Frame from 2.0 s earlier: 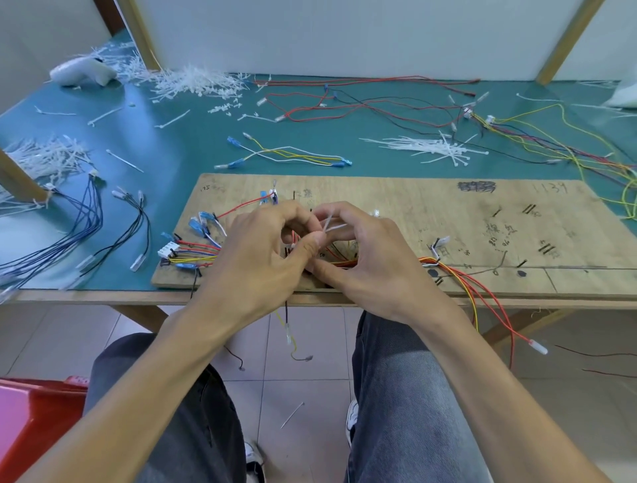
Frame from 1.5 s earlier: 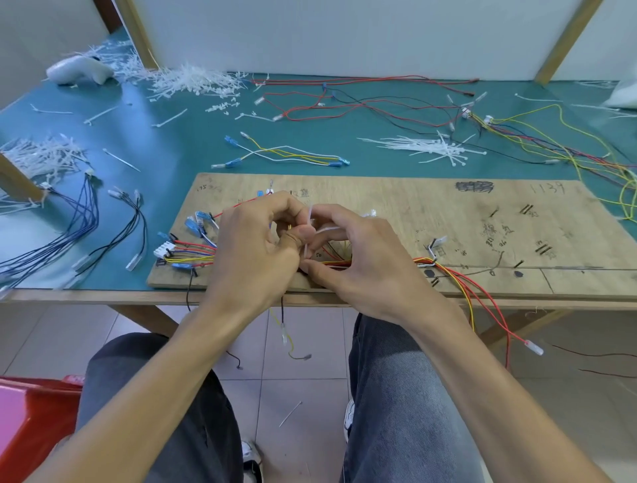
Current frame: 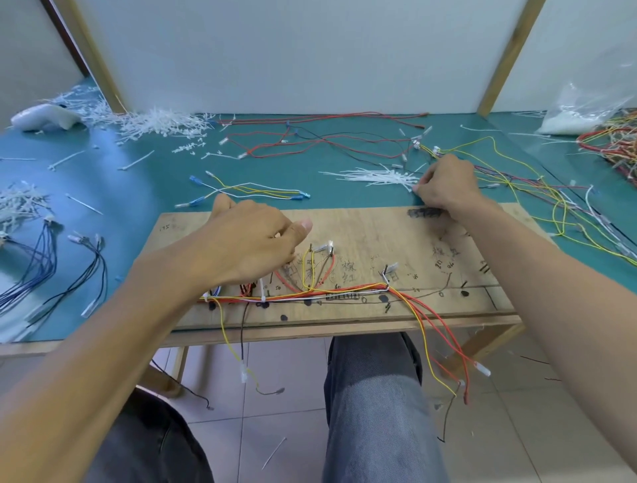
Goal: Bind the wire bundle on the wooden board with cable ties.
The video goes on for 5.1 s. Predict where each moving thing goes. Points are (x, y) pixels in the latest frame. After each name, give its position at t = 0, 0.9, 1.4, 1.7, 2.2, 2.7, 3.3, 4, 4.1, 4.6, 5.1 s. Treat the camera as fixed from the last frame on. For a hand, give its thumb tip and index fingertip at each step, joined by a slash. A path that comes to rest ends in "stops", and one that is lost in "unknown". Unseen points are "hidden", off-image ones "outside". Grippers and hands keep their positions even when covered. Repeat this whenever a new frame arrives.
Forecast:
white cable tie: (406, 183) (363, 165) (300, 213) (308, 226) (309, 226) (325, 228) (299, 247) (304, 286) (304, 257) (306, 266) (306, 272)
left hand: (310, 218)/(284, 254) (305, 215)/(279, 253) (304, 253)/(306, 278) (308, 244)/(314, 268) (310, 249)/(316, 284) (292, 280)/(306, 279) (302, 299)/(299, 285) (288, 322)/(289, 314) (297, 330)/(293, 320) (305, 301)/(306, 304) (303, 281)/(273, 281)
right hand: (419, 189)/(421, 192) (399, 156)/(396, 153) (312, 220)/(304, 215) (302, 238)/(306, 224) (300, 232)/(301, 237) (320, 237)/(322, 238) (304, 260)/(301, 253) (303, 263)/(304, 265) (306, 261)/(305, 264) (311, 275)/(306, 272) (311, 276)/(305, 269)

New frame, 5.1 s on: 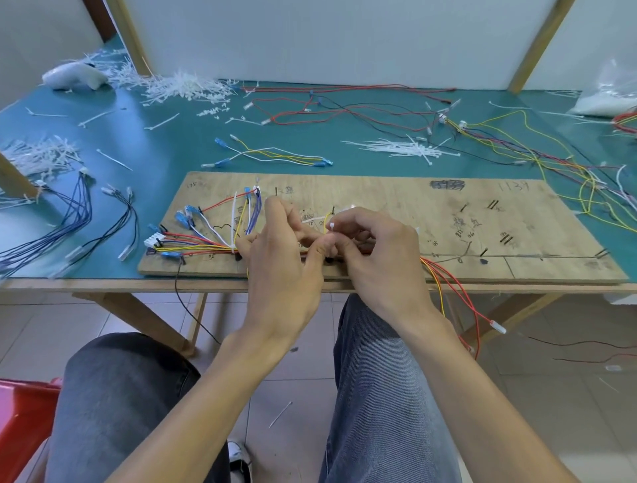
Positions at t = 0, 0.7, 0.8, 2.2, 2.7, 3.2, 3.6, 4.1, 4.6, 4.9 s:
white cable tie: (329, 229) (328, 229) (328, 228) (323, 223) (326, 231) (333, 223) (338, 216) (344, 230) stops
white cable tie: hidden hidden hidden hidden hidden hidden hidden hidden (415, 155) (431, 119)
left hand: (327, 238)/(299, 233) (324, 228)/(295, 233) (322, 228)/(295, 232) (324, 221)/(325, 225) (324, 219)/(331, 221) (332, 204)/(334, 207) (326, 212)/(333, 212) (353, 186)/(334, 213) (355, 182)/(313, 215) (349, 183)/(323, 198)
right hand: (333, 235)/(329, 228) (337, 238)/(325, 236) (339, 238)/(328, 245) (324, 231)/(318, 235) (328, 233)/(325, 233) (327, 246)/(330, 253) (328, 249)/(323, 248) (349, 212)/(357, 200) (427, 160)/(428, 162) (472, 132)/(466, 135)

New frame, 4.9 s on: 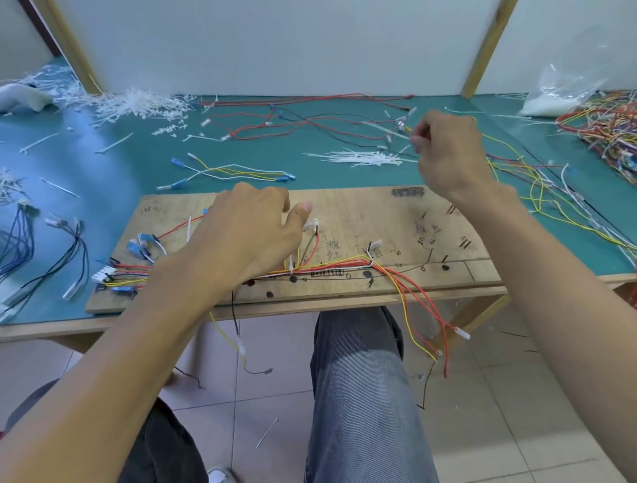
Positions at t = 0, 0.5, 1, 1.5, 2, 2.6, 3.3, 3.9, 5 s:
white cable tie: (386, 130) (380, 161) (372, 203) (368, 227) (359, 241) (363, 241) (360, 245) (360, 244) (354, 246)
left hand: (306, 201)/(284, 216) (335, 232)/(331, 240) (356, 245)/(351, 249) (343, 259)/(352, 265) (348, 261)/(354, 262) (371, 297)/(361, 283) (362, 243)/(362, 248) (359, 241)/(331, 235) (357, 237)/(349, 245)
right hand: (425, 142)/(420, 144) (357, 216)/(349, 219) (366, 205)/(367, 212) (368, 213)/(369, 223) (356, 244)/(357, 246) (361, 244)/(361, 245) (359, 248)/(359, 242) (359, 248)/(358, 243) (352, 262)/(353, 253)

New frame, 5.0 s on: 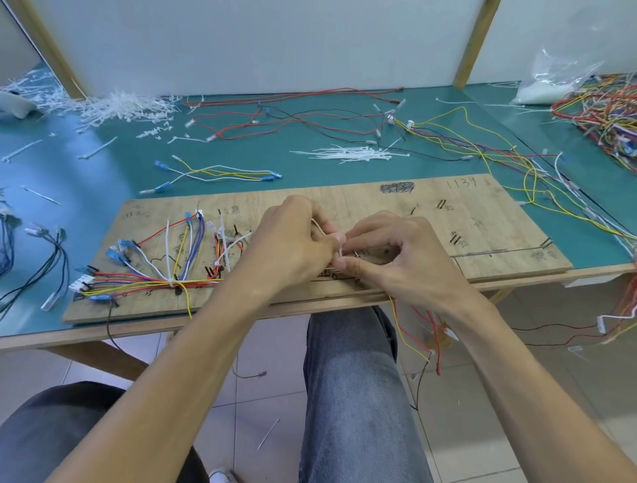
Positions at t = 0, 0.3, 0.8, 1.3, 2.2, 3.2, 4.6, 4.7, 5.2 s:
white cable tie: (338, 246) (346, 257) (349, 238) stops
yellow wire lead: (189, 307) (189, 307) (189, 307) (189, 307) hidden (189, 350) (262, 282) (274, 271) (309, 268)
black wire lead: (114, 342) (114, 342) (114, 342) (114, 342) hidden (127, 387) (247, 296) (260, 289) (279, 293)
left hand: (342, 236)/(334, 244) (344, 231)/(341, 235) (341, 214)/(348, 215) (338, 214)/(345, 214) (237, 248)/(238, 241) (142, 351)/(159, 372) (180, 302)/(194, 305) (185, 300)/(196, 306) (258, 267)/(253, 279)
right hand: (337, 262)/(338, 253) (345, 249)/(339, 251) (350, 261)/(347, 261) (351, 263)/(355, 260) (359, 223)/(352, 224) (198, 381)/(184, 382) (326, 277)/(316, 290) (341, 264)/(329, 278) (369, 257)/(367, 252)

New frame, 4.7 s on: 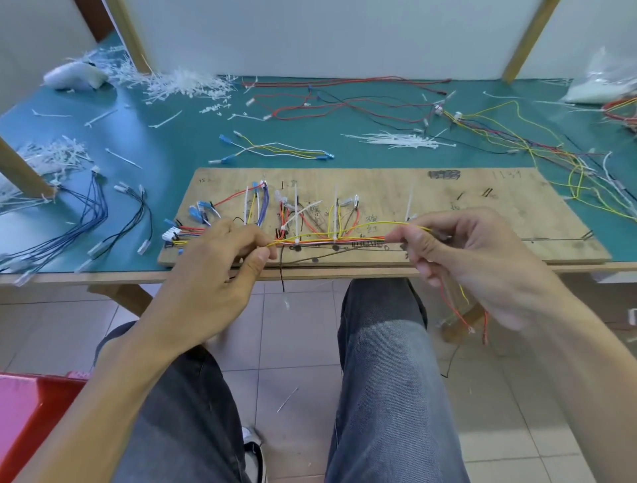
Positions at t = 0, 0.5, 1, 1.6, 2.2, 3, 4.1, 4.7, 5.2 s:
yellow wire lead: (348, 231) (372, 234) (358, 252) (351, 251) (349, 250) (344, 256) (341, 247) stops
black wire lead: (348, 240) (353, 248) (358, 256) (351, 256) (349, 259) (344, 260) (341, 251) (343, 255) (341, 249)
left hand: (267, 252)/(277, 256) (331, 228)/(323, 239) (311, 250)/(310, 257) (302, 246)/(298, 254) (303, 247)/(299, 256) (298, 250)/(295, 256) (309, 230)/(301, 252) (306, 234)/(296, 252) (312, 237)/(311, 243)
right hand: (407, 230)/(391, 243) (424, 231)/(422, 226) (416, 250)/(412, 245) (404, 250)/(406, 250) (415, 242)/(413, 251) (412, 255)/(412, 250) stops

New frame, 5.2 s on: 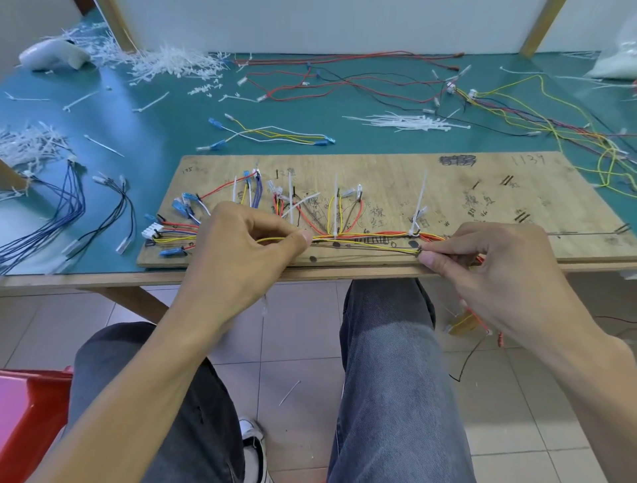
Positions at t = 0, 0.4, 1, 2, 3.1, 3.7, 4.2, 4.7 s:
white cable tie: hidden hidden hidden (413, 127) (363, 172) (311, 246) (309, 251) (306, 239)
yellow wire lead: (343, 242) (346, 252) (345, 256) (346, 256) (346, 254) (323, 257) (318, 252) (324, 245)
black wire lead: (343, 247) (346, 266) (344, 264) (346, 265) (346, 264) (323, 266) hidden hidden
left hand: (309, 234)/(309, 241) (304, 234)/(301, 258) (305, 246)/(291, 263) (308, 245)/(297, 261) (306, 241)/(303, 243) (306, 243)/(303, 254) (309, 234)/(312, 240) (313, 228)/(319, 236)
right hand: (425, 254)/(424, 248) (427, 255)/(423, 247) (424, 255)/(422, 247) (421, 131)/(424, 136) (391, 157)/(371, 168) (324, 207)/(317, 210) (323, 232)/(304, 213) (326, 265)/(311, 259)

